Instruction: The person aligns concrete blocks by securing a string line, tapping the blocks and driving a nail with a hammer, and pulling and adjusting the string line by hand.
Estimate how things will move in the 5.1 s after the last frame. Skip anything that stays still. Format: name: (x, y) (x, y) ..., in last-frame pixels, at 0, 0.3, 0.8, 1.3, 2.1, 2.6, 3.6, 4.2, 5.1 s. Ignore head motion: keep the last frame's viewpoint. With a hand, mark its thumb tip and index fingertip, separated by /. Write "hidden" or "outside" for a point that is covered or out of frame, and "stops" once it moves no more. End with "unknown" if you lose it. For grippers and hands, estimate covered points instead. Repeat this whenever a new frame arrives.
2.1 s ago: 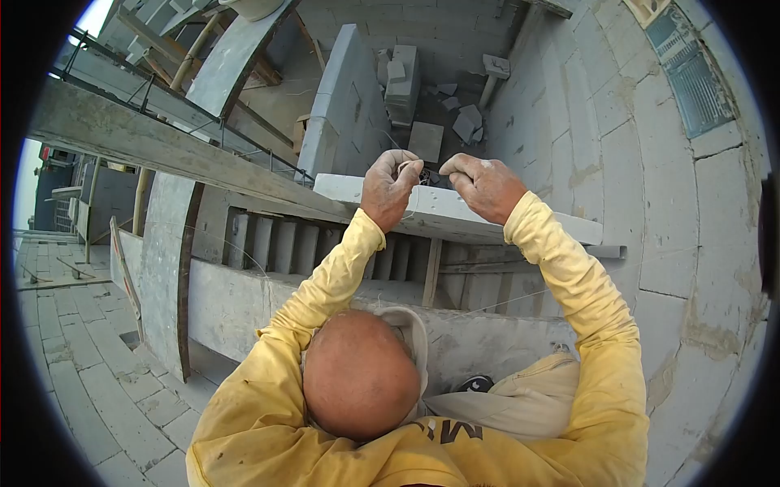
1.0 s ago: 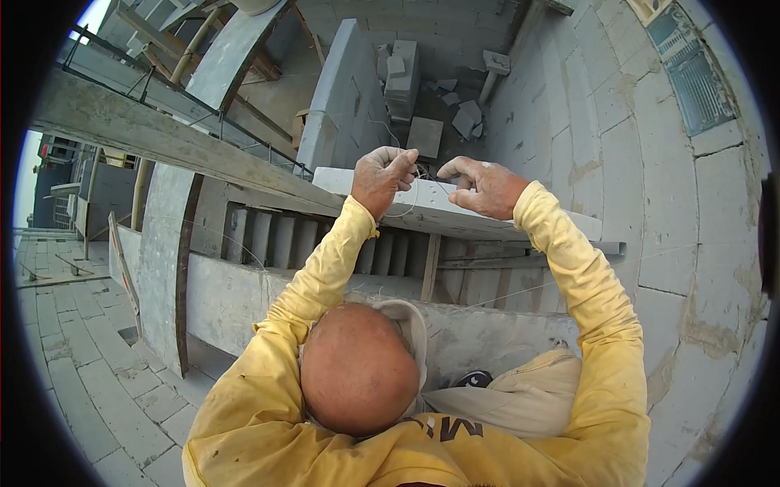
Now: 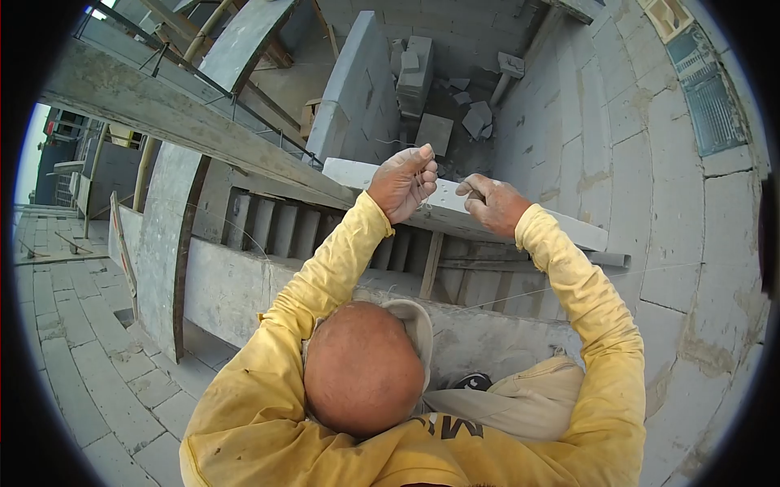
thin bent tie wire: (448, 180) (443, 179) (445, 180) (449, 179) (447, 168) (450, 198) hidden hidden hidden
thin white string line: (425, 198) (429, 209) (422, 209) (414, 207) (420, 190) (418, 188) (430, 183) stops
left hand: (424, 148)/(426, 157) (424, 153)/(427, 164) (428, 165)/(430, 166) (425, 168)/(429, 155) (398, 149)/(406, 141) (420, 185)/(421, 183) (338, 225)/(309, 197) (340, 205)/(341, 173) (340, 204)/(341, 173)
right hand: (473, 202)/(464, 192) (468, 186)/(457, 178) (474, 196)/(458, 190) (481, 190)/(469, 187) (486, 176)/(478, 175) (480, 203)/(476, 204) (483, 232)/(480, 237) (470, 231)/(468, 234) (438, 200)/(439, 203)

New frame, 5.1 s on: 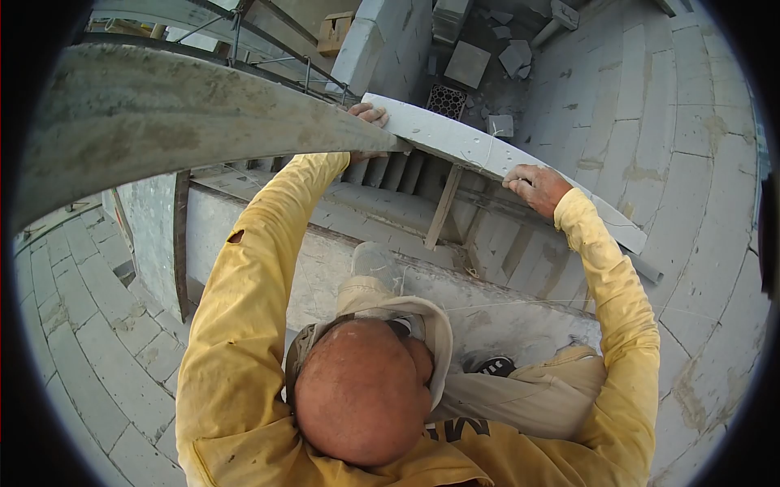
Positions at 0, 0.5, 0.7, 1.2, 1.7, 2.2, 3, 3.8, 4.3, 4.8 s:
claw hammer with wooden handle: hidden hidden hidden hidden hidden hidden (576, 351) (576, 351) (631, 351) (700, 342)
thin bent tie wire: hidden (484, 138) (477, 116) (481, 116) (484, 116) (486, 115) (661, 369) hidden hidden (637, 424)
right hand: (515, 184)/(512, 184) (510, 150)/(503, 146) (499, 119)/(492, 113) unknown

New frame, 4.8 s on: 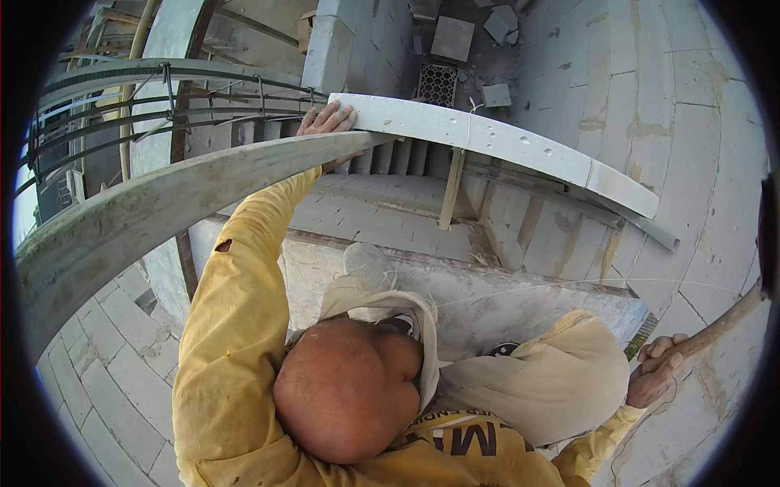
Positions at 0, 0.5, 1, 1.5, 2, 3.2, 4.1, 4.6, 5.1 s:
claw hammer with wooden handle: (719, 326) (482, 63) (438, 30) (413, 89) (406, 96) (402, 78) (556, 73) (646, 342) hidden
thin bent tie wire: (646, 424) (547, 147) (568, 131) (583, 121) hidden hidden (663, 67) hidden hidden
left hand: (356, 151)/(352, 113) (349, 144)/(354, 112) (344, 139)/(354, 115) (344, 142)/(354, 117) (345, 145)/(353, 120) (346, 143)/(354, 118) (350, 145)/(353, 116) (353, 152)/(352, 116) (351, 155)/(352, 117)
right hand: (681, 355)/(677, 333) (494, 69)/(497, 66) (440, 28)/(444, 28) (420, 88)/(416, 79) (407, 92)/(411, 91) (410, 76)/(407, 72) (603, 90)/(572, 89) (645, 335)/(640, 318) (613, 346)/(615, 332)

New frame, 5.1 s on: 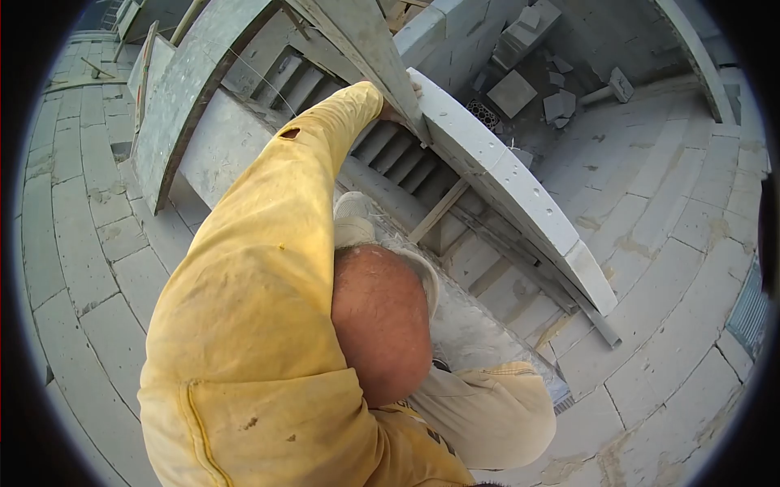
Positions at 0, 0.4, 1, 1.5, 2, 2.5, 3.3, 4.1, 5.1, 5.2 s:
thin bent tie wire: hidden hidden hidden (668, 332) (449, 106) (430, 82) (420, 93) hidden hidden hidden
left hand: (398, 122)/(417, 94) (399, 124)/(419, 97) (399, 122)/(420, 94) (400, 123)/(420, 93) (403, 123)/(415, 90) (410, 121)/(395, 74) (406, 124)/(411, 111) (406, 123)/(414, 103) (406, 123)/(409, 110) (405, 125)/(410, 114)
right hand: (537, 394)/(541, 386) (533, 394)/(537, 387) (531, 401)/(537, 392) (615, 335)/(622, 304) (508, 107)/(506, 103) (464, 92)/(462, 89) (428, 110)/(425, 97) (437, 106)/(421, 99) (434, 109)/(430, 105) (432, 120)/(431, 112)

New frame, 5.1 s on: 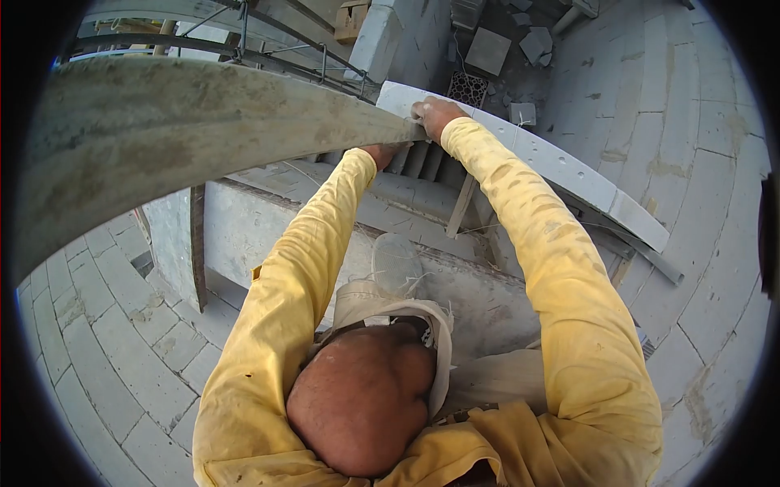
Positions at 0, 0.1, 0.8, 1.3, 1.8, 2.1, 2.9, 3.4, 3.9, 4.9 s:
thin bent tie wire: hidden hidden hidden (418, 112) (421, 109) (425, 108) (417, 99) (420, 103) (424, 104) (435, 114)
left hand: (406, 141)/(403, 126) (406, 142)/(406, 128) (413, 146)/(407, 129) (413, 143)/(408, 130) (413, 145)/(408, 118) (415, 145)/(413, 123) (408, 141)/(419, 108) (408, 141)/(420, 108) (409, 141)/(415, 107) (408, 148)/(408, 111)
right hand: (428, 117)/(422, 114) (431, 129)/(426, 121) (438, 155)/(438, 153) (449, 104)/(444, 104) (433, 97)/(435, 95) (441, 98)/(439, 96) (432, 89)/(431, 87) (430, 91)/(437, 85) (429, 93)/(434, 88) (454, 143)/(459, 136)

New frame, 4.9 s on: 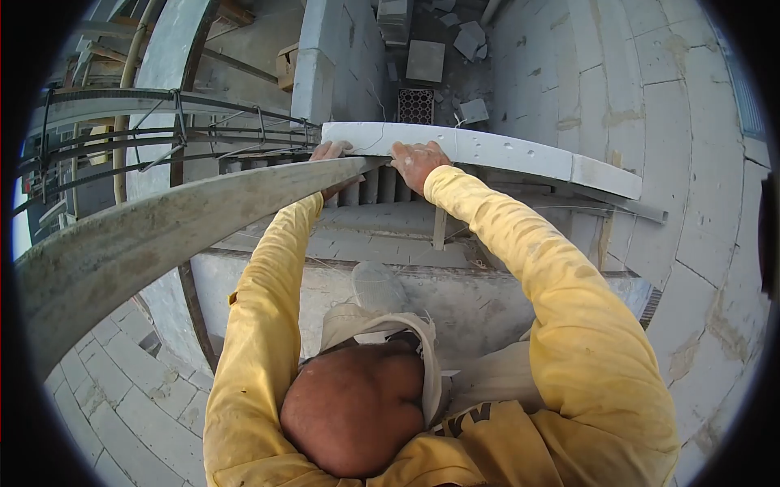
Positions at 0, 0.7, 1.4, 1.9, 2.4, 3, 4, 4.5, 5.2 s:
claw hammer with wooden handle: hidden hidden (589, 332) (576, 328) (650, 361) hidden hidden hidden hidden
thin bent tie wire: (374, 141) hidden hidden hidden outside hidden hidden hidden hidden
left hand: (358, 180)/(349, 145) (304, 200)/(316, 210) (213, 391)/(216, 398) outside outside unknown
right hand: (397, 162)/(400, 155) (394, 199)/(387, 181) (597, 316)/(599, 323) (561, 341)/(564, 344) (636, 385)/(639, 376) unknown

